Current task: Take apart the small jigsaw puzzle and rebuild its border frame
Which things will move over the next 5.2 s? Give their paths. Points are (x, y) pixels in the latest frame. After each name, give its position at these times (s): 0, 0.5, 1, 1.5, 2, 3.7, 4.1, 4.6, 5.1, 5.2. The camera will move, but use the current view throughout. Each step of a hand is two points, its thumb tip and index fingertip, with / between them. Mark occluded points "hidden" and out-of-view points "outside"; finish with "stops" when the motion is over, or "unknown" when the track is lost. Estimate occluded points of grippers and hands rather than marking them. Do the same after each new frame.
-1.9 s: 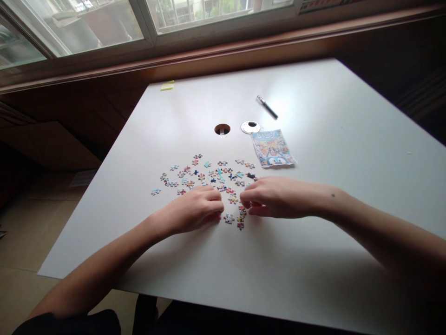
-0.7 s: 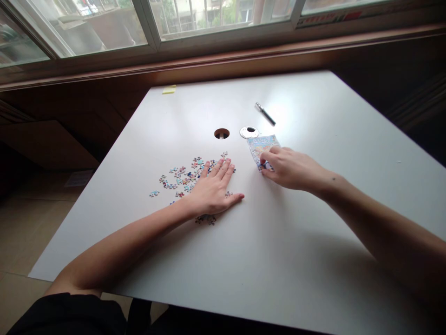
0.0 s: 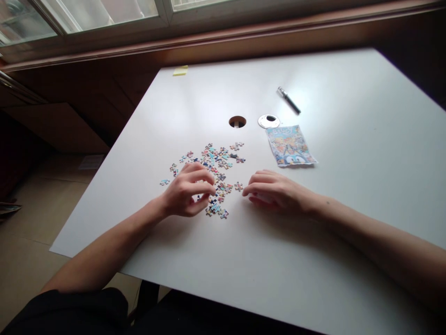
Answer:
left hand: (208, 194)/(213, 197) (222, 225)/(240, 218) (210, 204)/(213, 204) (216, 214)/(226, 214) (215, 217)/(228, 215) (202, 218)/(214, 220) (204, 212)/(212, 215) (214, 216)/(213, 202) (205, 198)/(218, 197) (204, 201)/(218, 202)
right hand: (254, 197)/(247, 197) (260, 214)/(249, 215) (263, 177)/(266, 177) (249, 204)/(236, 188) (248, 204)/(231, 191) (249, 213)/(239, 210) (253, 207)/(254, 208) (251, 220)/(239, 211) (253, 218)/(255, 217) (255, 215)/(263, 216)

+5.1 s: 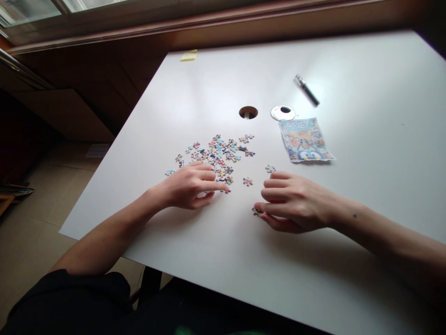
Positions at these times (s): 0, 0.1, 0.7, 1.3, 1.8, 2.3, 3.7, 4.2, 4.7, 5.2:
pink multicolored puzzle piece: (247, 181) (247, 181) (247, 181) (242, 194) (231, 219) stops
red and yellow puzzle piece: (227, 190) (227, 191) (214, 214) (209, 210) stops
left hand: (212, 191)/(226, 192) (211, 195)/(225, 196) (205, 211)/(211, 219) (209, 197)/(211, 200) (216, 203)/(228, 198) (222, 206)/(229, 187) (227, 187)/(230, 175) (239, 201)/(242, 187) (214, 170)/(218, 167) (198, 156)/(201, 159)
right hand: (262, 215)/(265, 214) (264, 213)/(273, 214) (269, 185)/(265, 182) (261, 205)/(247, 196) (255, 211)/(247, 206) (264, 181)/(268, 181) (258, 188)/(258, 180) (266, 175)/(265, 169) (258, 174)/(258, 168) (247, 163)/(239, 151)

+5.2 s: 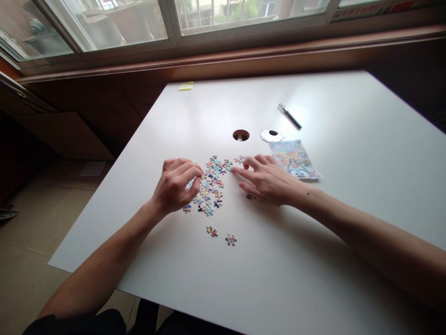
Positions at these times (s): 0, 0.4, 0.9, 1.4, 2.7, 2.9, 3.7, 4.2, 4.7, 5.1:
pink multicolored puzzle piece: (231, 239) (231, 239) (231, 239) (226, 239) (207, 247) stops
dark blue and white puzzle piece: (218, 203) (218, 203) (218, 203) (218, 203) (221, 211) (221, 213) (218, 233) stops
turquoise puzzle piece: (229, 168) (241, 186) stops
left hand: (197, 178)/(200, 181) (197, 182)/(203, 185) (195, 184)/(201, 188) (202, 216)/(200, 222) (189, 212)/(201, 214) (189, 212)/(202, 213) (191, 204)/(193, 210) (190, 217)/(207, 220) (192, 211)/(191, 207) (215, 213)/(215, 214)
right hand: (242, 183)/(235, 171) (255, 201)/(246, 195) (259, 203)/(252, 201) (247, 254)/(228, 244) (237, 231)/(226, 216) (238, 228)/(225, 214) (241, 223)/(230, 217) (245, 209)/(240, 202) (243, 215)/(237, 206) (239, 227)/(222, 212)

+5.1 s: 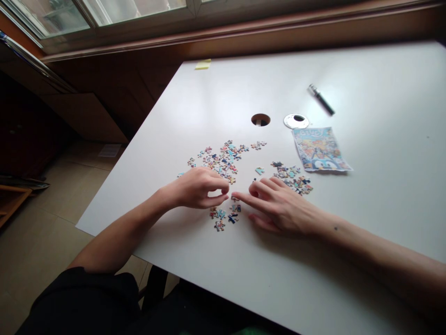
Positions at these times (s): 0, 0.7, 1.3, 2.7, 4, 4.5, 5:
left hand: (228, 197)/(227, 198) (200, 189)/(212, 191) (202, 196)/(218, 198) (209, 181)/(225, 175) (214, 191)/(234, 191) (197, 174)/(211, 176) (204, 184)/(222, 182)
right hand: (252, 213)/(235, 197) (264, 194)/(261, 192) (263, 195)/(259, 195) (262, 195)/(262, 198) (256, 209)/(241, 195) (269, 183)/(269, 180) (264, 189)/(263, 185)

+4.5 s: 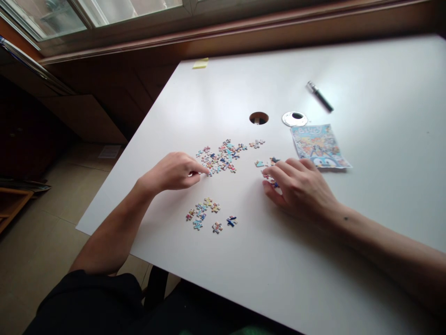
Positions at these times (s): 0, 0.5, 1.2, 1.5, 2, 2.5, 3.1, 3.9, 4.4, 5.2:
light blue puzzle piece: (180, 175) (180, 175) (180, 175) (180, 175) (180, 175) (180, 175) (180, 175) (182, 175) (217, 174) hidden
navy puzzle piece: hidden hidden hidden hidden hidden (222, 173) (225, 186) stops
left hand: (195, 173)/(209, 175) (202, 184)/(220, 181) (210, 189)/(227, 183) (212, 198)/(220, 201) (220, 198)/(234, 198) (212, 182)/(217, 186) (190, 167)/(192, 170) (179, 171)/(180, 170) (214, 172)/(213, 175) (202, 173)/(213, 176)
right hand: (267, 182)/(268, 178) (263, 187)/(262, 183) (263, 188)/(262, 184) (262, 189)/(262, 185) (257, 196)/(247, 181) (265, 182)/(262, 173) (264, 185)/(260, 178) stops

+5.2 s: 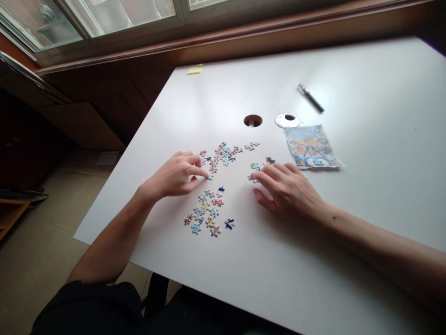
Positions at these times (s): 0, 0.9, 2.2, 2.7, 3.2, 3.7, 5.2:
navy puzzle piece: (221, 189) (221, 189) (221, 189) (221, 189) (221, 189) (222, 190) (194, 192)
left hand: (198, 177)/(210, 180) (188, 169)/(188, 167) (216, 181)/(210, 176) (192, 160)/(196, 163) (205, 183)/(215, 183) (208, 192)/(217, 197) (197, 168)/(209, 165)
right hand: (258, 188)/(254, 181) (263, 183)/(264, 183) (251, 198)/(244, 187) (261, 185)/(254, 175) (255, 192)/(248, 183) (258, 186)/(253, 179) (261, 186)/(256, 180)

